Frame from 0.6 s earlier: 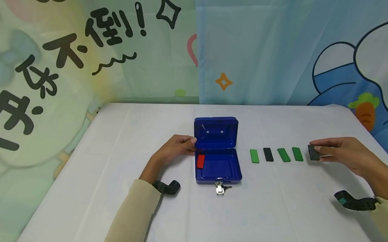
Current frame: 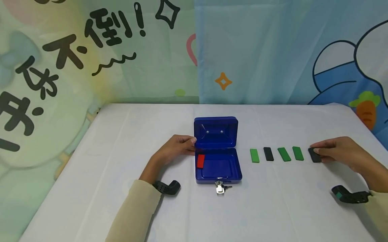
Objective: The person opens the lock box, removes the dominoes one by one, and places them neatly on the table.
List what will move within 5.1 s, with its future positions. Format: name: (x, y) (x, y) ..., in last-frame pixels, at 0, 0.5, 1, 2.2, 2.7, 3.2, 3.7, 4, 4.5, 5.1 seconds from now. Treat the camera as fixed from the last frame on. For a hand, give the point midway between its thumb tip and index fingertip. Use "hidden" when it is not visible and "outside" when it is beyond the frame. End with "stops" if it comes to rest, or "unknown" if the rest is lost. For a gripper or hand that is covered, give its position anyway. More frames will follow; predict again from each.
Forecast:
right hand: (317, 147) (317, 146) (318, 147) (318, 147) (315, 139) (306, 141) (295, 141) (287, 141) (272, 144) (260, 151)

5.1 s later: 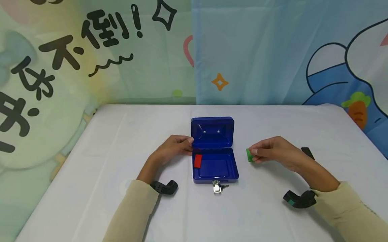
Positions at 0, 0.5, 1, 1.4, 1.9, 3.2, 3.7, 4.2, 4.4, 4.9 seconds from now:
red domino: (198, 161) (198, 161) (198, 161) (198, 161) (198, 161) (197, 168) (200, 175) (200, 174) (200, 174) (204, 171)
right hand: (256, 150) (244, 148) (226, 147) (214, 151) (212, 155) (206, 160) (205, 168) (205, 169) (206, 170) (209, 164)

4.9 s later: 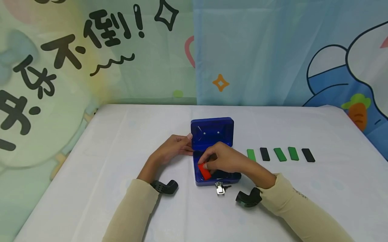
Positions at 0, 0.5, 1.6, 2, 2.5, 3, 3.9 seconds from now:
red domino: (204, 171) (217, 159) (257, 151) (273, 150) (294, 149) (315, 152) (319, 157)
right hand: (210, 164) (223, 152) (261, 143) (276, 141) (294, 139) (318, 143) (325, 149)

